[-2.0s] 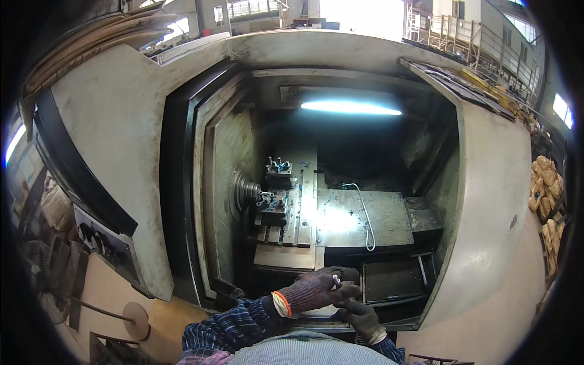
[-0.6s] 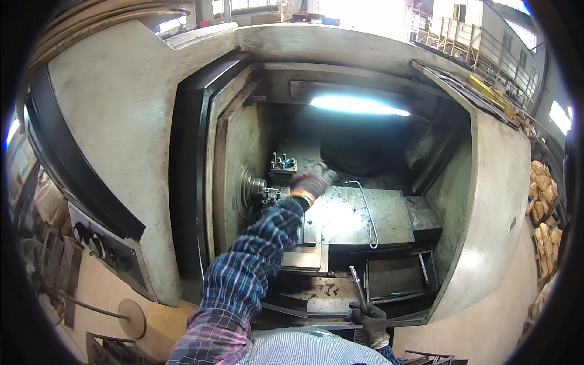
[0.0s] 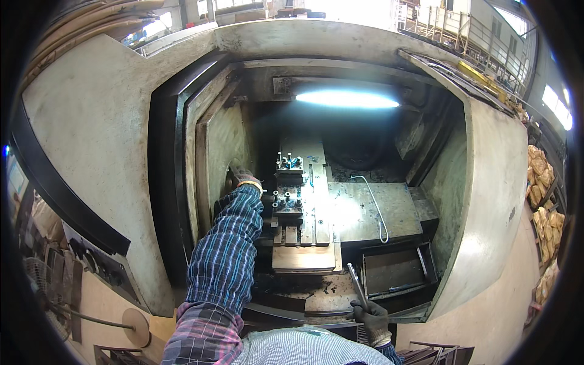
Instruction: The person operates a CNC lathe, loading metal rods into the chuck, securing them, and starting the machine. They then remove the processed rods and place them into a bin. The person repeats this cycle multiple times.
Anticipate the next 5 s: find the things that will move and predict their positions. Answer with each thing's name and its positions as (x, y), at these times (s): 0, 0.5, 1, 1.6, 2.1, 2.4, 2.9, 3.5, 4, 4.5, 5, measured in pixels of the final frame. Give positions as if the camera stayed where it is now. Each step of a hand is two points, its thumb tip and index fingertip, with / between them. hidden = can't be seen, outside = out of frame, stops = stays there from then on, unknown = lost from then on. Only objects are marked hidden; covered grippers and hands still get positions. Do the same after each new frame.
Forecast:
machined steel rod: (266, 192) (271, 190) (330, 174) (107, 319) (109, 307) (119, 309) (101, 297) (93, 300) (98, 298) (160, 348) outside
machined steel rod: (359, 288) (367, 297) (352, 243) (271, 189) (265, 191) (246, 194) hidden hidden hidden (206, 217) hidden
left hand: (258, 184)/(251, 173) (270, 195)/(270, 194) (364, 181)/(364, 154) (114, 303)/(106, 291) (108, 288)/(97, 280) (115, 287)/(107, 280) (135, 283)/(123, 272) (140, 302)/(123, 284) (140, 305)/(130, 287) (179, 325)/(174, 317) outside
right hand: (355, 309)/(355, 304) (362, 317)/(362, 313) (359, 267)/(358, 264) (295, 192)/(302, 190) (294, 198)/(300, 193) (271, 196)/(281, 195) (268, 200)/(275, 192) (273, 200)/(271, 188) (264, 209)/(261, 194) (350, 304)/(362, 284) outside

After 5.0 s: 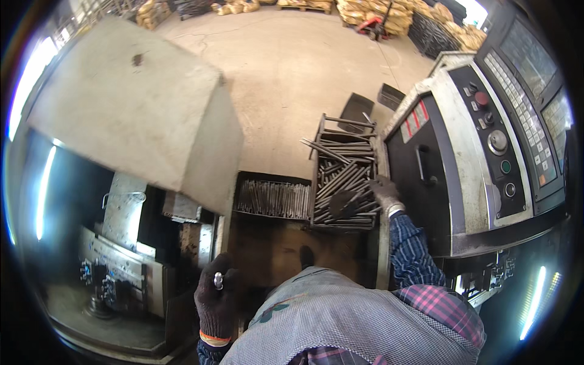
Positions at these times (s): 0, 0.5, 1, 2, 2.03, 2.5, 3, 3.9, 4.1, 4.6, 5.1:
machined steel rod: (218, 280) (267, 256) (314, 230) (276, 258) (275, 256) (262, 247) (259, 240) (264, 227) (262, 229) (258, 224) (257, 226)
micrometer: (351, 198) (351, 198) (362, 193) (356, 207) (355, 206) (326, 203) (324, 198) (326, 189) stops
left hand: (230, 272)/(222, 258) (282, 252)/(273, 241) (325, 236)/(313, 213) (331, 260)/(320, 233) (328, 261)/(317, 235) (326, 253)/(306, 232) (320, 249)/(298, 230) (300, 242)/(290, 214) (290, 242)/(283, 217) (282, 236)/(277, 212) (275, 239)/(276, 211)
right hand: (369, 181)/(375, 178) (345, 209)/(352, 204) (361, 198)/(357, 198) (355, 183)/(327, 192) (351, 185)/(323, 194) (327, 177)/(302, 186) (315, 178)/(306, 191) (322, 161)/(306, 181) (322, 159)/(305, 177) (322, 152)/(301, 170) (324, 153)/(301, 173)

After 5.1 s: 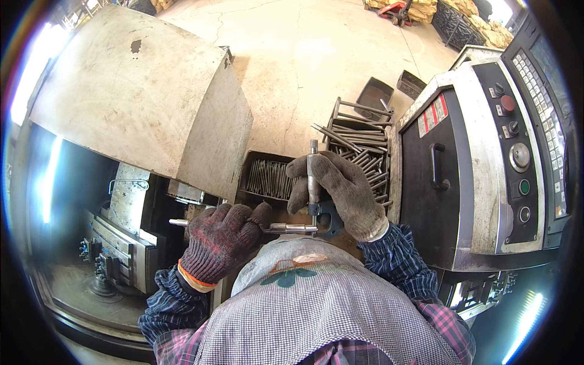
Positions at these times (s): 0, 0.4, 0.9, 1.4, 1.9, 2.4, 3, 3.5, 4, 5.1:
machined steel rod: (244, 225) (244, 227) (250, 221) (225, 203) (234, 204) (241, 205) (243, 213) (268, 218) (308, 207) (325, 155)
micrometer: (316, 192) (314, 194) (310, 193) (315, 182) (312, 183) (314, 186) (321, 188) (336, 194) (355, 199) (343, 207)
left hand: (263, 239)/(265, 212) (264, 241)/(264, 215) (245, 223)/(248, 210) (193, 189)/(213, 178) (204, 191)/(227, 180) (212, 191)/(236, 180) (230, 202)/(242, 186) (261, 215)/(269, 196) (300, 197)/(306, 182) (328, 149)/(331, 153)
right hand: (319, 154)/(293, 173) (306, 169)/(299, 181) (309, 159)/(295, 178) (329, 144)/(300, 158) (323, 144)/(299, 161) (319, 157)/(306, 167) (341, 152)/(310, 167) (370, 158)/(335, 174) (390, 165)/(375, 176) (360, 206)/(367, 195)

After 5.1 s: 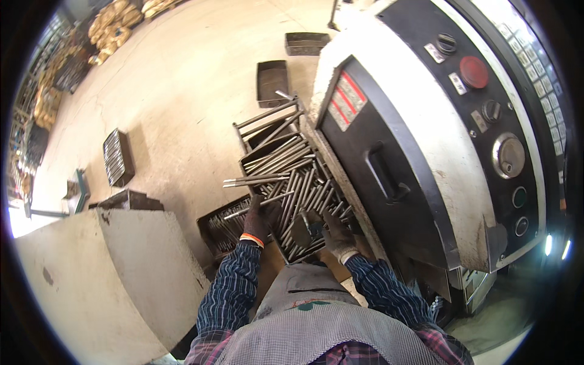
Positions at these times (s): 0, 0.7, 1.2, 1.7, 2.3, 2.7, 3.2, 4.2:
machined steel rod: (258, 205) (260, 171) hidden hidden hidden hidden hidden hidden
machined steel rod: hidden hidden (510, 207) (510, 207) (489, 202) (528, 268) (485, 261) (415, 185)
plain steel rod: hidden hidden (477, 256) (490, 283) (464, 321) (476, 302) (511, 227) (498, 206)
micrometer: (310, 226) (291, 220) hidden hidden hidden hidden hidden hidden
left hand: (257, 198)/(263, 197) (271, 176)/(271, 180) (420, 299)/(421, 283) (522, 236)/(530, 207) (488, 215)/(487, 210) (525, 274)/(531, 269) (518, 283)/(512, 246) (495, 193)/(491, 163)
right hand: (324, 230)/(324, 212) (447, 307)/(451, 303) (461, 261)/(465, 257) (470, 293)/(472, 286) (447, 331)/(448, 327) (459, 315)/(458, 310) (503, 239)/(501, 237) (496, 219)/(494, 217)

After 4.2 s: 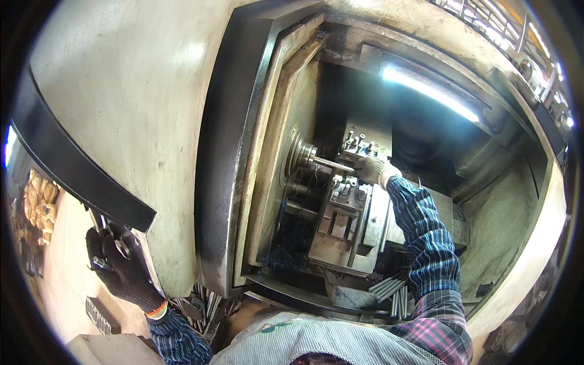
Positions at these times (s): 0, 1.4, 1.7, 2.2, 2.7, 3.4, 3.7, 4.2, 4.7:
machined steel rod: (101, 263) (138, 261) (174, 317) outside hidden outside outside outside outside
plain steel rod: (334, 165) (320, 160) (320, 160) hidden hidden hidden hidden hidden hidden
left hand: (107, 242)/(96, 232) (142, 252)/(126, 241) (183, 311)/(167, 297) outside unknown
right hand: (354, 173)/(356, 172) (359, 224)/(363, 197) (363, 227)/(370, 200) (278, 288)/(268, 264) outside outside outside outside outside

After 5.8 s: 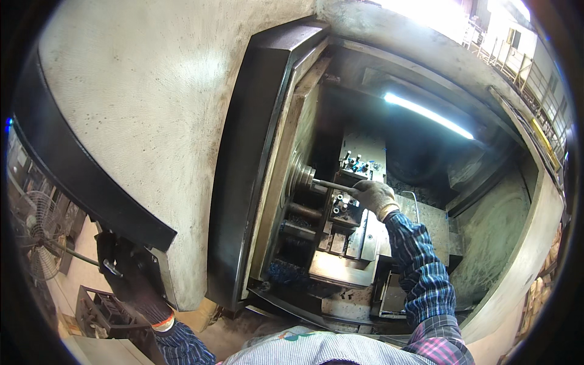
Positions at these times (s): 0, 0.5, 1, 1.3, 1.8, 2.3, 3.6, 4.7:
machined steel rod: (112, 268) (102, 289) (92, 290) (88, 284) (100, 300) (141, 251) outside outside
machined steel rod: (338, 187) (335, 186) (318, 180) (321, 181) (321, 177) (330, 181) hidden hidden
left hand: (113, 249)/(105, 233) (105, 264)/(93, 246) (102, 268)/(88, 247) (120, 263)/(94, 251) (145, 263)/(108, 243) (182, 240)/(171, 222) outside outside
right hand: (351, 190)/(354, 190) (350, 197)/(355, 191) (310, 193)/(320, 176) (314, 194)/(321, 175) (319, 177)/(340, 157) (360, 251)/(382, 231) outside outside

